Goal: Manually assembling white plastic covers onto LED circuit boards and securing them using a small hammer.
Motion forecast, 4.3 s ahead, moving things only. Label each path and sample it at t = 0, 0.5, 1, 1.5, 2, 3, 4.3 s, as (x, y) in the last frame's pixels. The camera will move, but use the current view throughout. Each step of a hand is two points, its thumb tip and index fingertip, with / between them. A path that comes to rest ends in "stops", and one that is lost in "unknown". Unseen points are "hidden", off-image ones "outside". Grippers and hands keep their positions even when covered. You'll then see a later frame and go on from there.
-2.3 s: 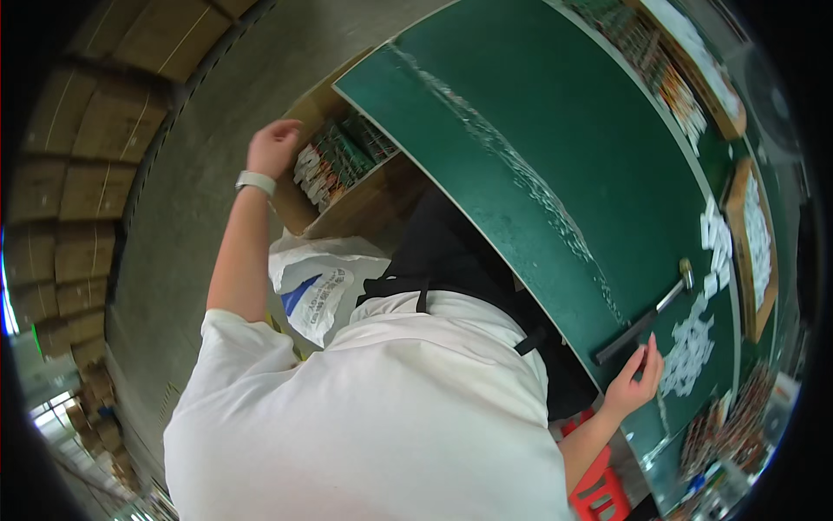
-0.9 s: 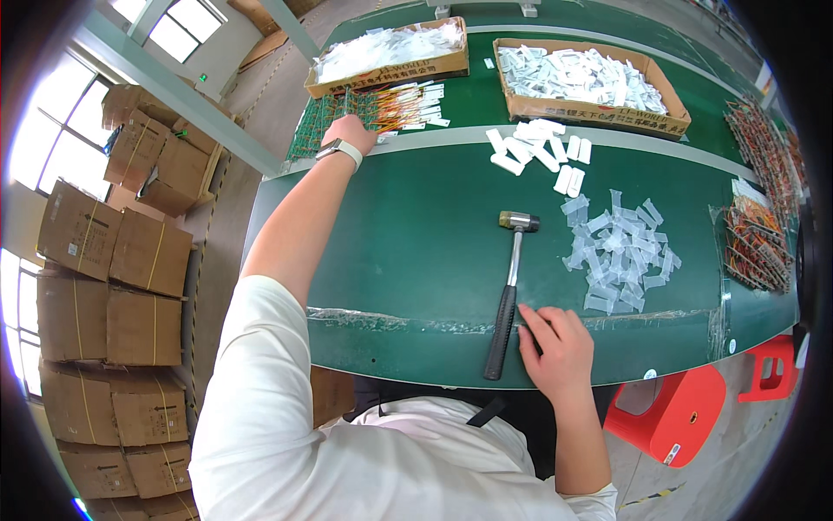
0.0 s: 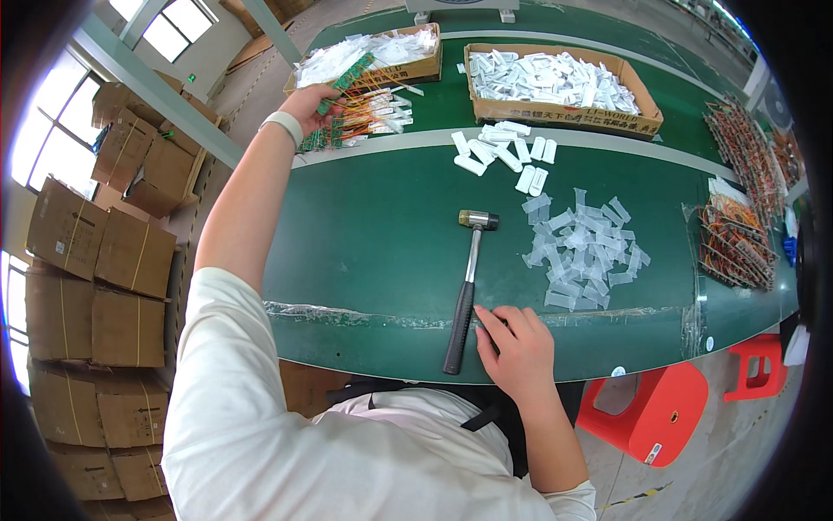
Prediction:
green circuit board with wired LED strips: (344, 82) (257, 60) (302, 117) (331, 217) stops
left hand: (338, 89)/(338, 91) (245, 73)/(249, 70) (291, 142)/(299, 120) (322, 233)/(312, 212) (380, 248)/(385, 239) (380, 244)/(391, 234) (379, 265)/(372, 253)
right hand: (482, 329)/(479, 309) (486, 323)/(482, 305) (494, 319)/(492, 302) (499, 317)/(497, 302) (513, 333)/(510, 306) (506, 328)/(506, 297) (506, 327)/(506, 303)

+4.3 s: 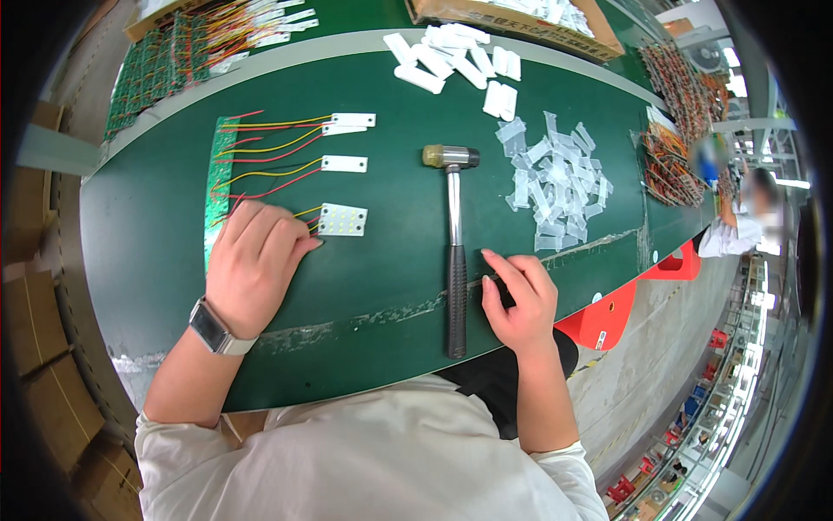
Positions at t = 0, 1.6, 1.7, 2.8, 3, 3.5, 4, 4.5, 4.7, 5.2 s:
white plastic housing: (508, 103) (521, 88) (519, 94) (355, 258) (352, 259) (356, 256) (343, 255) (345, 256) (342, 256) (337, 257)
left hand: (307, 243)/(298, 232) (310, 237)/(320, 220) (306, 237)/(316, 219) (315, 253)/(298, 251) (325, 256)/(313, 255) (321, 253)/(323, 250) (302, 251)/(315, 246) (313, 262)/(321, 253) (307, 255)/(316, 249) (294, 253)/(311, 252)
right hand: (485, 277)/(485, 252) (509, 99)/(519, 91) (509, 103)/(518, 93) (374, 269)/(348, 238) (369, 272)/(349, 244) (369, 270)/(350, 255) (361, 271)/(358, 258) (362, 270)/(362, 262) (371, 275)/(357, 259) (358, 270)/(357, 257)

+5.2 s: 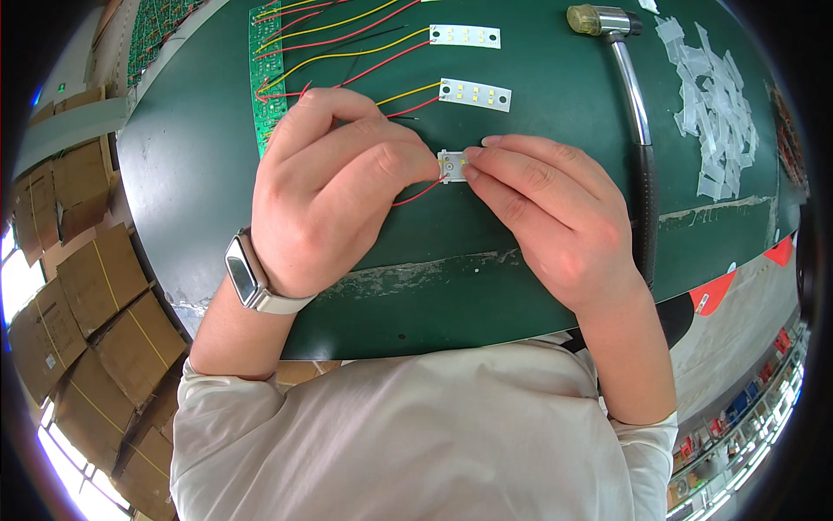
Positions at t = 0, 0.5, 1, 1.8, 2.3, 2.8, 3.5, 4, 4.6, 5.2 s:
left hand: (390, 161)/(416, 159) (398, 140)/(419, 138) (396, 146)/(407, 144) (405, 180)/(429, 152) (401, 190)/(416, 153) (406, 203)/(418, 160) (427, 189)/(417, 146) (428, 190)/(433, 132) (432, 189)/(434, 115) (388, 192)/(397, 119)
right hand: (485, 188)/(485, 168) (492, 205)/(478, 173) unknown

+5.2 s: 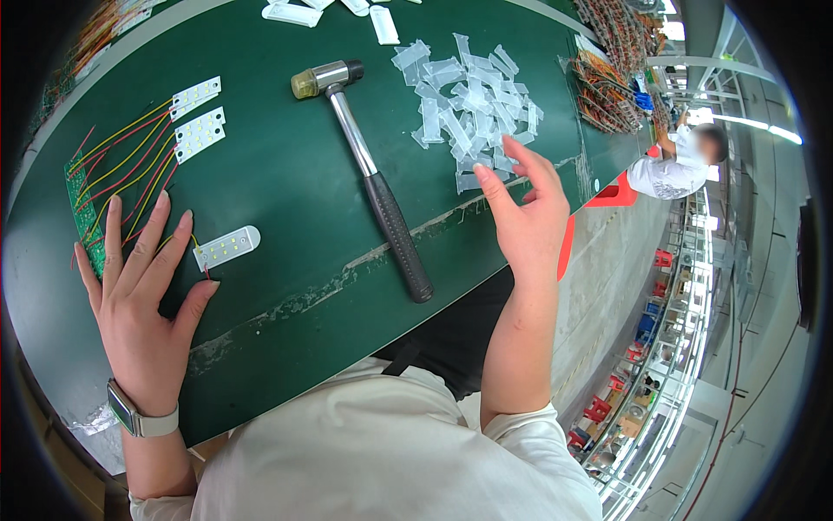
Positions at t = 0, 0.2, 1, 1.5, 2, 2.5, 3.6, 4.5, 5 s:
small hammer with black grip: (374, 180) (374, 180) (374, 180) (374, 180) (374, 180) (408, 201) (362, 307) (420, 219) (420, 219)
white plastic housing: (228, 247) (228, 247) (228, 247) (228, 247) (228, 247) (228, 247) (228, 247) (256, 240) (283, 275)
translucent plastic cover: hidden hidden (238, 242) (233, 244) (232, 245) (232, 245) (232, 245) (258, 240) (285, 274)
left hand: (190, 284)/(180, 218) (191, 284)/(181, 214) (220, 288)/(203, 217) unknown
right hand: (475, 169)/(503, 140) (452, 143)/(471, 125) (266, 248)/(251, 218) (259, 254)/(242, 227) (294, 241)/(291, 193) (406, 254)/(427, 244) (384, 338)/(391, 296) (458, 136)/(474, 103) (387, 32)/outside

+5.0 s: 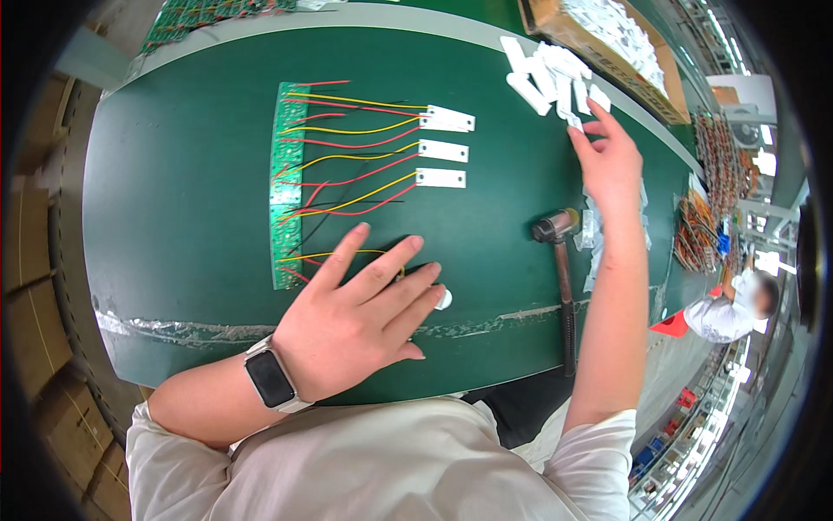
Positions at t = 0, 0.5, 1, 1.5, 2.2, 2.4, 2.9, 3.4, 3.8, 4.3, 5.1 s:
green circuit board with wired LED strips: (285, 185) (285, 185) (288, 159) (288, 161) (293, 173) stops
white plastic housing: (441, 298) (441, 298) (413, 294) stops
white plastic housing: (575, 125) (578, 148) (589, 167) (491, 253) (436, 245) (437, 250) (433, 241) (435, 242) (433, 244) (437, 251) (434, 244)
translucent plastic cover: (442, 298) (442, 298) (414, 294) stops
left hand: (401, 351)/(433, 290) (407, 362)/(446, 305) (348, 224)/(355, 193) (326, 204)/(324, 202) (333, 230)/(333, 227) (342, 246)/(342, 233) (364, 249)/(368, 243) (355, 241)/(357, 237) (353, 249)/(361, 246) (368, 259)/(379, 253) (371, 241)/(381, 235)
right hand: (570, 134)/(588, 104) (572, 147)/(578, 133) (581, 168)/(588, 141) (494, 240)/(491, 214) (447, 251)/(447, 231) (447, 252)/(447, 240) (434, 252)/(440, 246) (445, 259)/(432, 244) (444, 261)/(428, 242) (440, 264)/(434, 251) (449, 261)/(432, 245)

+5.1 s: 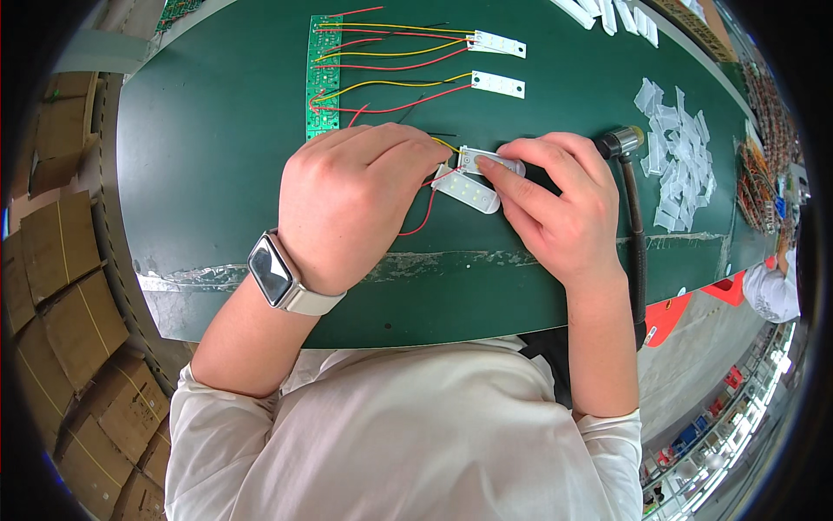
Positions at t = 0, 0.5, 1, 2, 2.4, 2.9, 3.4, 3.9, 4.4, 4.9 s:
green circuit board with wired LED strips: (321, 102) (321, 102) (321, 102) (321, 102) (354, 66) (362, 62) (355, 58) (364, 54) (353, 56) (342, 67)
white plastic housing: (491, 163) (479, 146) (468, 144) (478, 150) (471, 153) (466, 151) (465, 147) (456, 137) stops
left hand: (420, 160)/(430, 153) (405, 149)/(419, 135) (421, 155)/(439, 130) (425, 163)/(451, 124) (423, 163)/(459, 123) (431, 166)/(460, 124) (435, 168)/(454, 117) (437, 166)/(443, 110) (433, 155)/(444, 99) (396, 154)/(414, 90)
right hand: (509, 184)/(489, 164) (489, 169)/(484, 155) (461, 173)/(472, 147) (469, 195)/(472, 165) (475, 184)/(471, 165) (478, 179)/(467, 160) (497, 167)/(480, 147) (495, 159)/(469, 138) (486, 153)/(468, 133) (655, 185)/(679, 161)

